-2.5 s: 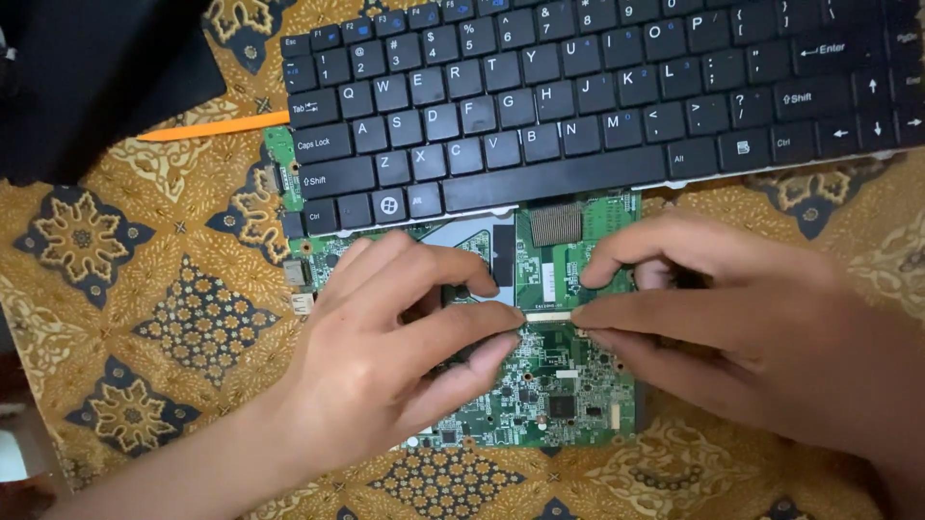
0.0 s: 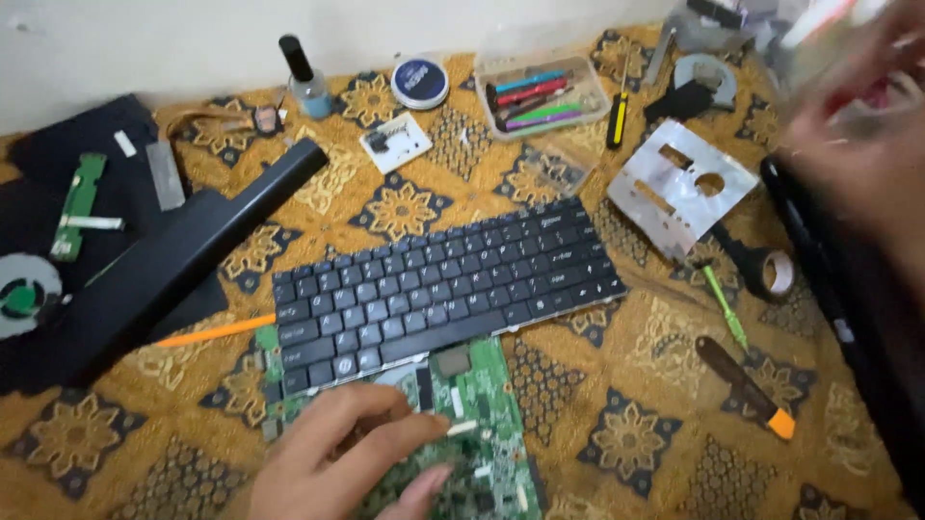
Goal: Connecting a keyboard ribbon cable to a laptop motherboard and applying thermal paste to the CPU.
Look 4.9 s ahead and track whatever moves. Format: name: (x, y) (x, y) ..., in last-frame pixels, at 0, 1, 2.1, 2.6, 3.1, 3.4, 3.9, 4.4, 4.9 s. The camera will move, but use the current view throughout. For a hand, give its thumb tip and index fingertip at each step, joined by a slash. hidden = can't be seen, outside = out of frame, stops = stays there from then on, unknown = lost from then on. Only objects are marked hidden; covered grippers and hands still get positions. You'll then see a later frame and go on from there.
orange and white glue box: hidden (605, 468) (622, 453) (607, 463) (601, 450) (601, 446) (595, 439) stops
left hand: (447, 463)/(448, 425) (542, 489)/(547, 468) (556, 475)/(568, 460) (551, 488)/(548, 465) (529, 474)/(539, 453) (516, 471)/(537, 442) (495, 464)/(488, 441) (516, 467)/(523, 455) (533, 451)/(514, 445)
right hand: (759, 182)/(797, 108) (604, 492)/(583, 444) (609, 464)/(611, 421) (600, 478)/(593, 441) (592, 465)/(593, 417) (592, 470)/(597, 415) (592, 453)/(604, 394) (587, 461)/(586, 395) (582, 454)/(587, 422)

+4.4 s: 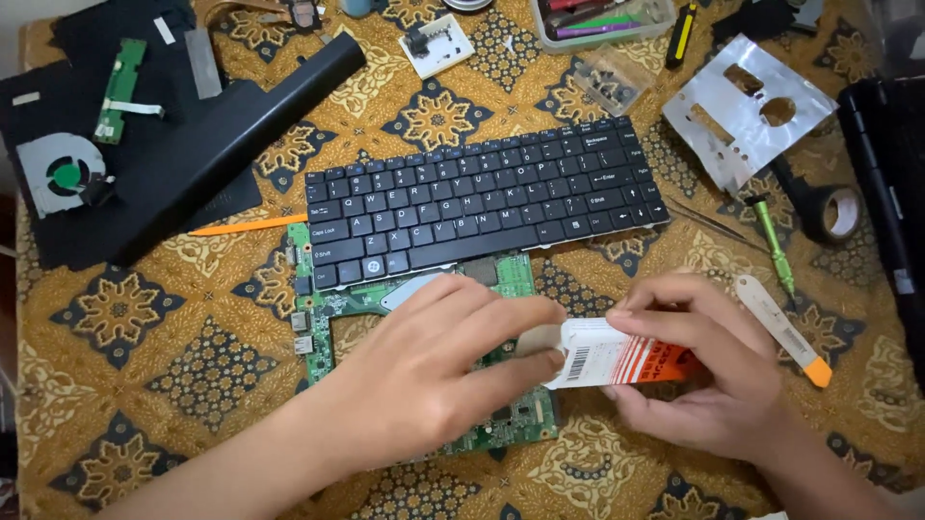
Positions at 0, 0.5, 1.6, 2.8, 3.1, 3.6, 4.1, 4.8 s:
orange and white glue box: (622, 354) (621, 356) (610, 344) (683, 280) stops
small white glue bottle: hidden hidden hidden (560, 320) (599, 386) (627, 388) (635, 344) (697, 347)
left hand: (544, 363)/(552, 352) (559, 359)/(540, 352) (548, 345)/(554, 333) (514, 344)/(511, 338) (578, 377)/(563, 375) (639, 350)/(582, 367) (635, 284)/(575, 339) (665, 336)/(660, 299)
right hand: (612, 380)/(619, 313) (607, 374)/(619, 337) (608, 358)/(624, 339) (663, 370)/(683, 270) (590, 393)/(547, 353) (603, 397)/(595, 404) (632, 372)/(615, 346) (715, 357)/(661, 355)

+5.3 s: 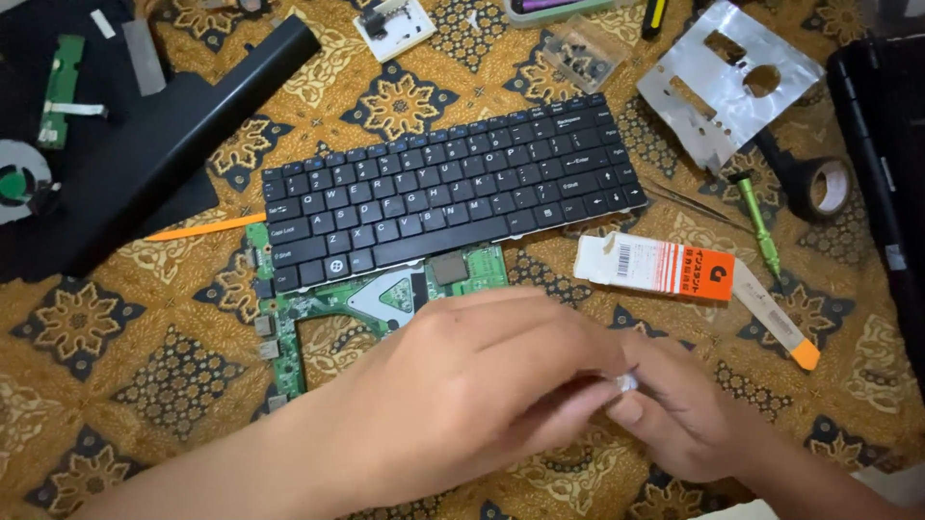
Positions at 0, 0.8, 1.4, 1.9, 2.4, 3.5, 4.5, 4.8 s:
small white glue bottle: (624, 384) hidden hidden (380, 361) (379, 368) (305, 307) (305, 332) (331, 362)
left hand: (618, 395)/(618, 369) (559, 399)/(538, 408) (586, 362)/(588, 351) (390, 296)/(421, 324) (408, 365)/(417, 384) (310, 289)/(348, 319) (314, 315)/(345, 356) (339, 358)/(360, 402)
right hand: (622, 398)/(582, 381) (559, 376)/(554, 345) (611, 374)/(599, 303) (836, 154)/(845, 123) (692, 22)/(710, 16) outside unknown

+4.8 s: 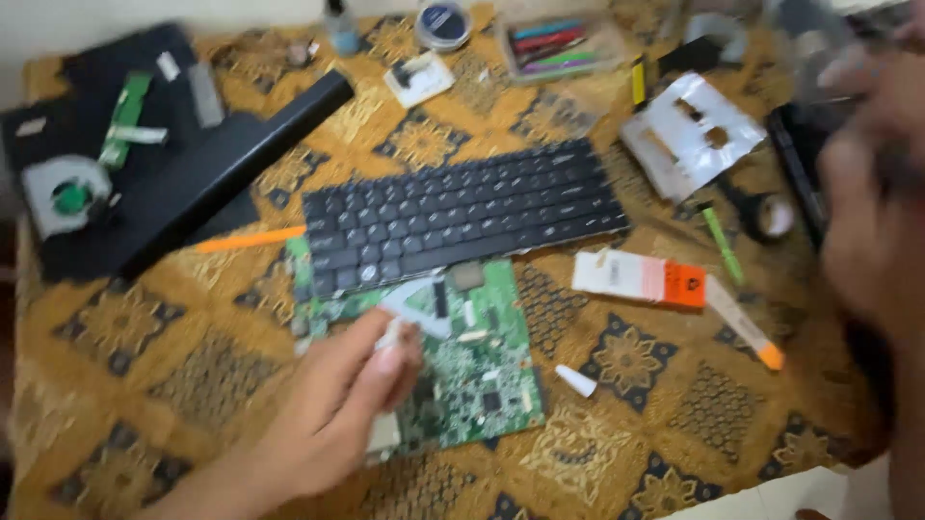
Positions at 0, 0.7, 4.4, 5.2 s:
small white glue bottle: (389, 347) (401, 354) (325, 414) (328, 410)
black and pink scissors: hidden (565, 331) (653, 340) (653, 340)
left hand: (399, 341)/(409, 384) (414, 349)/(429, 377) (346, 417)/(357, 410) (351, 418)/(360, 398)
right hand: (788, 187)/(780, 193) (603, 319)/(585, 287) outside outside

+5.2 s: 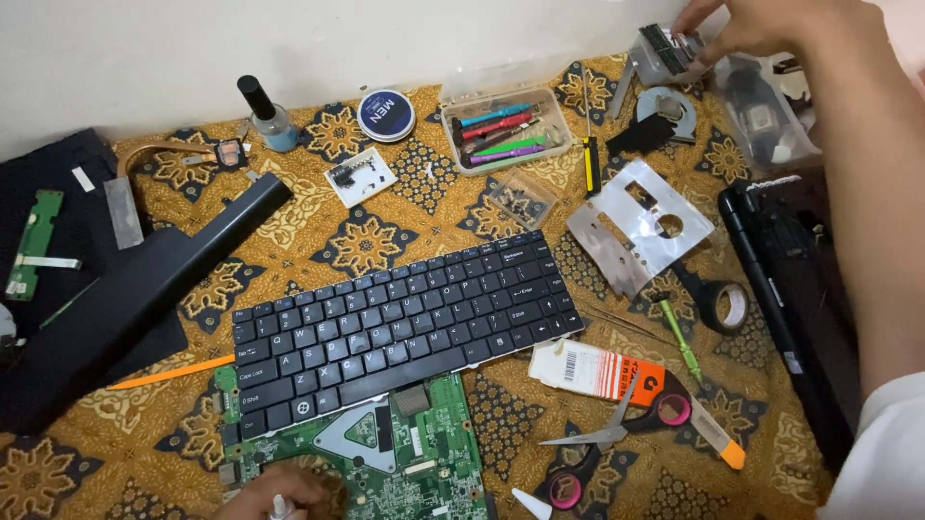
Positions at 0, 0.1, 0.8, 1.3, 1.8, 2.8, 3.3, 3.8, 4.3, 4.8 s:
small white glue bottle: (282, 510) (283, 511) (281, 512) (353, 490) outside outside outside outside outside outside
black and pink scissors: (613, 433) (613, 433) (613, 433) (613, 433) (606, 438) outside outside outside outside outside
left hand: (307, 517)/(318, 491) outside/(319, 486) (300, 512)/(318, 486) (362, 491)/(397, 504) (389, 519)/outside outside outside outside outside outside
right hand: (701, 58)/(677, 31) (699, 66)/(679, 30) (725, 42)/outside (587, 387)/(606, 342) (630, 460)/(589, 422) outside outside outside outside outside

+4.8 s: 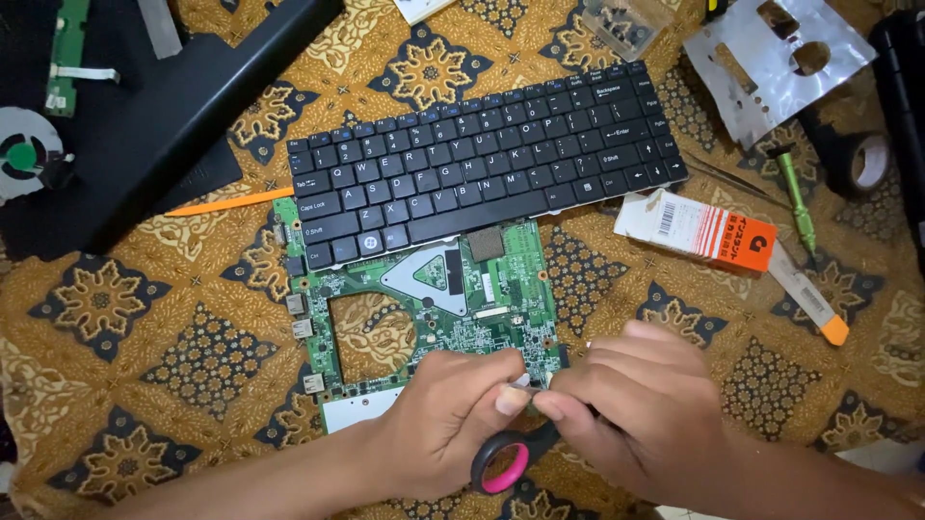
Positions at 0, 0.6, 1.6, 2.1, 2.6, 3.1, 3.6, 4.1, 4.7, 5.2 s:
small white glue bottle: (519, 381) (522, 383) (530, 385) (526, 385) (522, 392) (531, 388) (537, 391) (530, 398) (506, 387) (516, 403)
black and pink scissors: (552, 409) (554, 411) (558, 411) (559, 410) (556, 414) (559, 411) (567, 415) (556, 420) (663, 386) (548, 432)
left hand: (515, 389)/(490, 418) (520, 393)/(493, 421) (529, 398)/(506, 421) (525, 408)/(513, 430) (518, 406)/(500, 425) (521, 402)/(504, 425) (527, 407)/(509, 424) (514, 416)/(503, 436) (498, 396)/(487, 431) (505, 417)/(496, 445)
right hand: (547, 396)/(561, 409) (552, 400)/(562, 410) (558, 398)/(576, 393) (557, 397)/(577, 389) (546, 403)/(579, 396) (555, 394)/(600, 395) (562, 399)/(609, 399) (551, 408)/(578, 401) (673, 352)/(658, 363) (535, 412)/(558, 406)

